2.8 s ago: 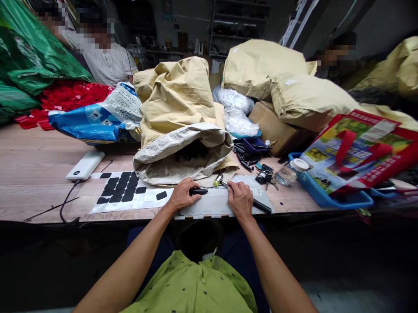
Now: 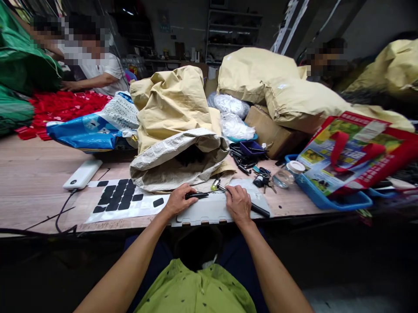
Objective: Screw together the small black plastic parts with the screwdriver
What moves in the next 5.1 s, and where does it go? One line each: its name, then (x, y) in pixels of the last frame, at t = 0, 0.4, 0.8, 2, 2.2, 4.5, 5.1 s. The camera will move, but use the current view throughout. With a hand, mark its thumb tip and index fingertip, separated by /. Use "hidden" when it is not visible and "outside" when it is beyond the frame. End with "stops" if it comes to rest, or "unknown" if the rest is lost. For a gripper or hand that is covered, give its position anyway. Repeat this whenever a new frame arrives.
small hammer with yellow head and black handle: (243, 200) (227, 211) (226, 212) (242, 201) stops
right hand: (228, 192)/(226, 188) (214, 198)/(209, 192) (213, 200)/(207, 194) (228, 193)/(226, 188) stops

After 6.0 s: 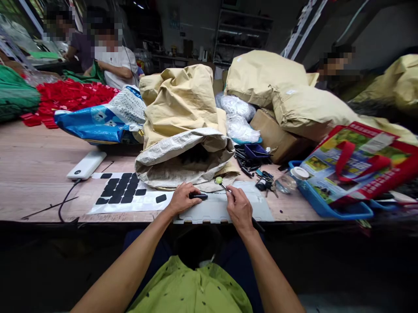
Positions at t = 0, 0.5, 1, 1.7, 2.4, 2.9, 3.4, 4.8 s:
small hammer with yellow head and black handle: (240, 205) (228, 215) (239, 207) (243, 202) (242, 203) (242, 202) (243, 202) (240, 204)
small black plastic part: (198, 197) (197, 195) (197, 196) (198, 196) (202, 250) hidden hidden hidden
left hand: (200, 200)/(200, 194) (200, 200)/(200, 196) (199, 199)/(200, 195) (199, 200)/(200, 195) (206, 259)/(208, 254) (211, 249)/(215, 245) unknown
right hand: (229, 193)/(225, 187) (214, 203)/(209, 196) (227, 195)/(223, 189) stops

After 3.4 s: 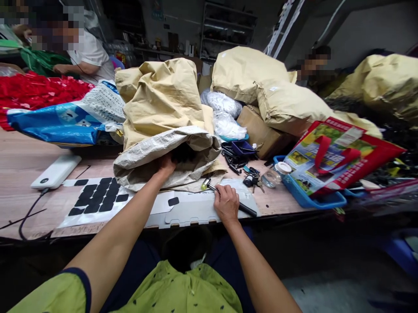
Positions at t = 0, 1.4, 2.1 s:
small hammer with yellow head and black handle: (231, 199) (227, 202) (217, 214)
right hand: (217, 192)/(216, 187) (215, 191)/(213, 188) (202, 202)/(198, 194)

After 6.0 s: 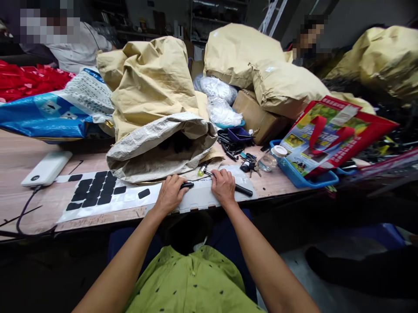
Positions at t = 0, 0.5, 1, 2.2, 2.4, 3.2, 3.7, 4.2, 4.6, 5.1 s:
small hammer with yellow head and black handle: (227, 182) (227, 182) (227, 182) (227, 181) (227, 180) (226, 181) (227, 181) (227, 184) (214, 211) (216, 208)
small black plastic part: hidden hidden hidden hidden hidden (176, 161) (186, 178) (186, 189) stops
left hand: (187, 188)/(187, 184) (199, 246)/(198, 244) unknown
right hand: (212, 177)/(212, 172) (213, 177)/(212, 173) (213, 177)/(212, 172) (213, 176)/(213, 173) (213, 176)/(213, 173) (214, 176)/(213, 173) (213, 176)/(213, 173) (214, 176)/(213, 173) (203, 196)/(198, 188) (203, 196)/(198, 186)

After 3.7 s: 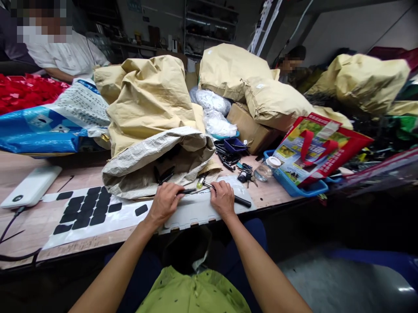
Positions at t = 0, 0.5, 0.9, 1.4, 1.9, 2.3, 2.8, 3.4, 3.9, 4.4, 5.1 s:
small hammer with yellow head and black handle: (225, 193) (226, 196) (216, 227) (217, 223) (228, 198) (226, 196) (227, 195) (227, 195) (227, 196) (227, 196) (214, 212)
small black plastic part: (185, 191) (185, 203) (184, 203) (184, 202) (186, 203) (186, 203) (200, 235) hidden hidden hidden hidden
small black plastic part: (157, 175) (157, 175) (157, 175) (157, 175) (157, 175) (157, 175) (157, 175) (157, 175) (154, 173) (188, 197) (185, 197)
left hand: (182, 193)/(183, 189) (186, 206)/(186, 201) (186, 206)/(188, 200) (186, 206)/(188, 200) (185, 206)/(186, 201) (185, 208)/(186, 201) (195, 239)/(197, 232) (195, 247)/(198, 243) (159, 175)/(153, 177) (187, 200)/(188, 196) (184, 202)/(185, 198)
right hand: (212, 188)/(211, 185) (213, 189)/(211, 185) (203, 211)/(198, 202) (203, 211)/(198, 201) (214, 189)/(211, 184) (213, 189)/(212, 184) (213, 189)/(212, 184) (213, 189)/(212, 184) (213, 189)/(212, 184) (213, 189)/(212, 184) (201, 201)/(195, 193)

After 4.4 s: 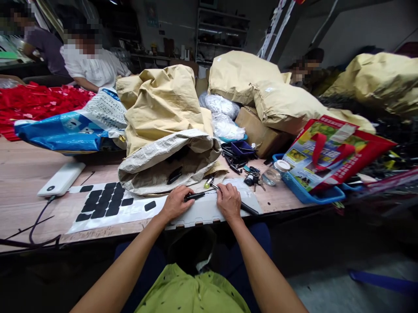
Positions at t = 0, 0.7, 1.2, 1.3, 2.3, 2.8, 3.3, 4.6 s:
small hammer with yellow head and black handle: (233, 198) (218, 212) (220, 216) (219, 216) (234, 196) stops
small black plastic part: (194, 197) (192, 197) (191, 197) (190, 197) (207, 248) hidden hidden hidden
small black plastic part: (174, 176) (174, 176) (174, 176) (174, 176) (174, 176) (174, 176) (175, 174) (193, 197)
left hand: (193, 199)/(194, 195) (190, 201)/(191, 197) (190, 201)/(192, 197) (190, 201)/(192, 196) (204, 249)/(206, 249) (199, 255)/(203, 252) (176, 173)/(174, 171) (194, 199)/(193, 195)
right hand: (219, 190)/(218, 185) (206, 201)/(200, 192) (207, 203)/(202, 194) (207, 204)/(201, 196) (220, 190)/(219, 184) stops

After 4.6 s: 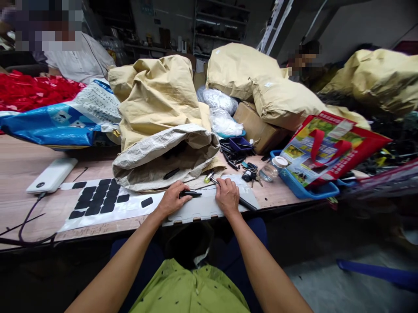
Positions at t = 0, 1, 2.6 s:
small hammer with yellow head and black handle: (233, 193) (213, 211) (232, 190)
left hand: (191, 196)/(190, 191) (190, 196)/(186, 195) (192, 248)/(191, 246)
right hand: (217, 186)/(217, 181) (201, 198)/(195, 190) (217, 181)/(217, 176)

